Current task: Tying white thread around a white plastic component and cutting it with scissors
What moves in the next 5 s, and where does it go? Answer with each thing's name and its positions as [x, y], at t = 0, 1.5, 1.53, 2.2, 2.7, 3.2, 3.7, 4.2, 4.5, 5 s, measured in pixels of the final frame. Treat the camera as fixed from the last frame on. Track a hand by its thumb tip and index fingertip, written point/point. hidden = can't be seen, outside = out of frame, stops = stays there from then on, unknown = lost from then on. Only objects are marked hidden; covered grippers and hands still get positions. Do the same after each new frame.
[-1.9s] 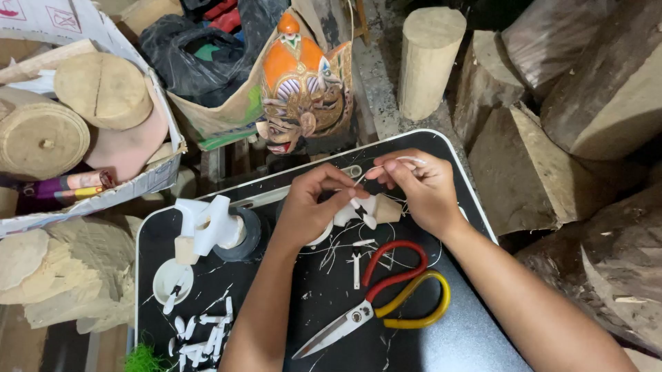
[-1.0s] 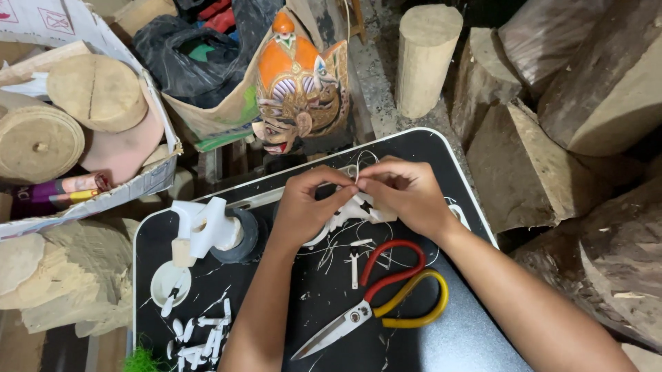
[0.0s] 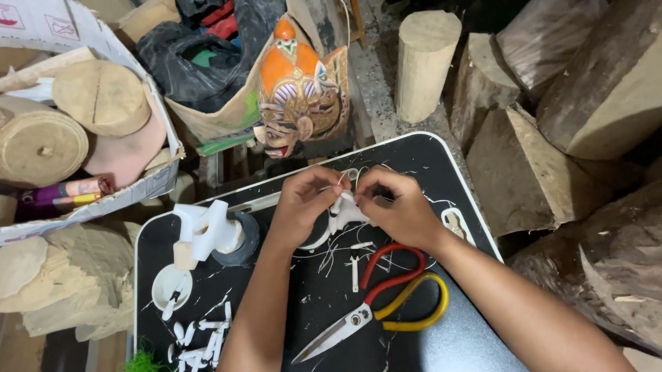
length of white thread: [346, 180] [371, 173] [371, 173] [363, 179] [351, 186] [347, 187] [355, 191] stops
left hand: [343, 190]/[342, 187] [352, 190]/[354, 181] [352, 191]/[355, 182] [354, 190]/[355, 185] [349, 193]/[347, 183] [349, 189]/[345, 176] [355, 190]/[347, 183] [356, 191]/[341, 194] [356, 191]/[335, 201] [357, 192]/[332, 203]
right hand: [355, 198]/[354, 195] [357, 188]/[357, 188] [356, 189]/[356, 188] [357, 186]/[358, 165] [355, 194]/[363, 161] [351, 197]/[350, 182] [365, 184]/[360, 188] [362, 190]/[357, 188] [363, 196]/[359, 194] [366, 190]/[362, 190]

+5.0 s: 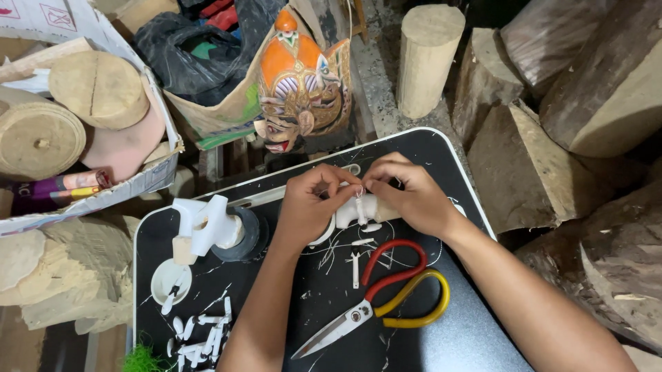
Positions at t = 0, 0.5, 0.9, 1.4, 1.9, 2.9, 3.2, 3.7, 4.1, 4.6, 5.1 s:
length of white thread: [361, 188] [363, 188] [362, 187] [366, 188] [366, 188] [367, 186] [369, 184] [372, 185] [362, 184] [367, 177] [367, 170]
left hand: [359, 188]/[334, 199] [360, 190]/[336, 200] [360, 189]/[334, 202] [365, 192]/[339, 200] [361, 191]/[335, 203] [362, 189]/[335, 199] [361, 189]/[335, 199] [362, 187]/[337, 199] [361, 187]/[337, 197] [360, 182]/[336, 189] [350, 173]/[359, 164]
right hand: [368, 186]/[364, 185] [366, 192]/[362, 189] [375, 180]/[365, 181] [366, 192]/[362, 189] [376, 180]/[369, 185] [375, 178]/[368, 174] [378, 178]/[370, 179] [376, 174]/[375, 162] [360, 188]/[355, 178] [378, 171]/[376, 166] [381, 165]/[382, 164]

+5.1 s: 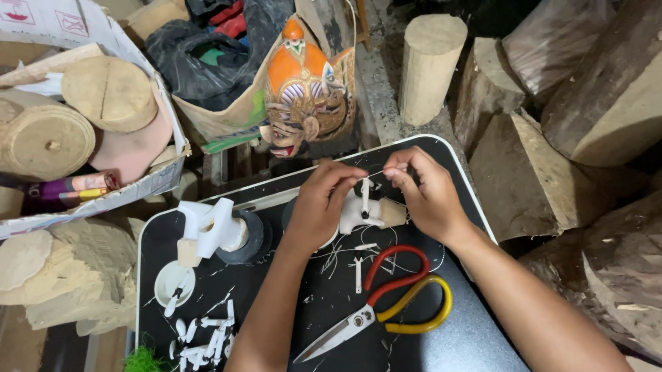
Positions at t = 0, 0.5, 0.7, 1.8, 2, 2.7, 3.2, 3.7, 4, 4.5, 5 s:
length of white thread: [371, 175] [367, 182] [366, 184] [361, 184] [362, 180] [363, 186] [365, 186] [369, 182] [367, 189] [363, 180] [368, 179]
left hand: [354, 177]/[364, 168] [348, 184]/[350, 194] [346, 186]/[345, 202] [335, 181]/[351, 191] [341, 187]/[355, 185] [361, 191]/[363, 172] [366, 197]/[369, 188] [359, 190]/[360, 182] [359, 194]/[356, 186] [359, 192]/[354, 177] [360, 188]/[352, 177]
right hand: [386, 170]/[386, 168] [383, 175]/[382, 175] [383, 177]/[379, 177] [372, 183]/[365, 179] [375, 180]/[376, 172] [369, 183]/[370, 181] [363, 187]/[366, 185] [362, 192]/[366, 191] [363, 197]/[369, 195] [373, 190]/[364, 177] [367, 192]/[367, 180]

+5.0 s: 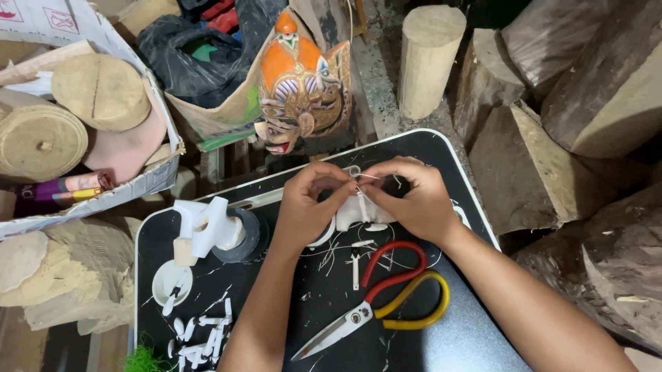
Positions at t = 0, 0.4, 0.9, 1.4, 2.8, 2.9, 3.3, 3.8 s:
length of white thread: [363, 177] [363, 176] [365, 179] [368, 183] [375, 176] [371, 176] [359, 180] [336, 178]
left hand: [355, 186]/[347, 175] [357, 187]/[350, 183] [360, 190]/[350, 184] [361, 191]/[352, 187] [360, 190]/[352, 182] [357, 185]/[349, 178] [339, 174]/[323, 164] [327, 171]/[302, 166]
right hand: [362, 190]/[362, 177] [367, 183]/[361, 166] [369, 184]/[360, 166] [366, 195]/[361, 169] [389, 170]/[386, 172] [395, 170]/[395, 173] [393, 170]/[391, 168] [376, 181]/[373, 182]

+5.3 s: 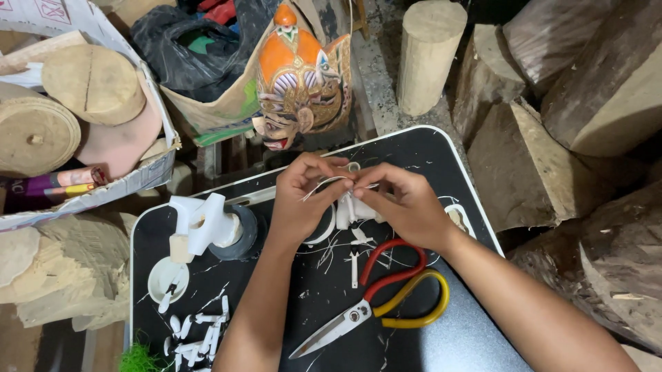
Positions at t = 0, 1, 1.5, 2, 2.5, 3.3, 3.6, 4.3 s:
length of white thread: [342, 180] [371, 173] [369, 172] [375, 168] [373, 170] [353, 178] [352, 176] [340, 173]
left hand: [355, 186]/[333, 177] [360, 188]/[361, 174] [354, 184]/[354, 174] [370, 196]/[363, 178] [362, 184]/[359, 181] [336, 168]/[319, 156] [337, 167]/[320, 151] [334, 168]/[302, 165]
right hand: [358, 195]/[357, 188] [391, 159]/[387, 154] [385, 166]/[383, 160] [379, 169]/[376, 165] [381, 168]/[378, 164] [378, 176]/[373, 174] [371, 178]/[368, 176] [360, 187]/[355, 181]

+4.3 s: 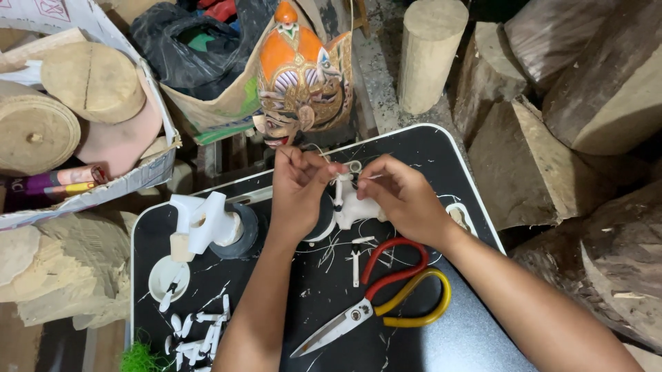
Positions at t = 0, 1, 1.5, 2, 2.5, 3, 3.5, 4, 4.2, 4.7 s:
length of white thread: [340, 172] [337, 174] [337, 175] [336, 172] [336, 167] [342, 171] [356, 171] [364, 165] [366, 164] [356, 168]
left hand: [335, 166]/[303, 163] [337, 170]/[305, 165] [342, 170]/[305, 169] [340, 168]/[306, 170] [336, 164]/[307, 164] [355, 180]/[329, 167] [357, 182]/[335, 167] [366, 200]/[348, 165] [371, 194]/[357, 170] [354, 181]/[356, 165]
right hand: [361, 186]/[356, 180] [352, 192]/[355, 198] [348, 195]/[359, 204] [350, 193]/[359, 204] [356, 185]/[364, 192] [348, 194]/[348, 190] [349, 197]/[347, 193] [361, 183]/[358, 181] [363, 179]/[361, 175] [360, 180]/[355, 172]

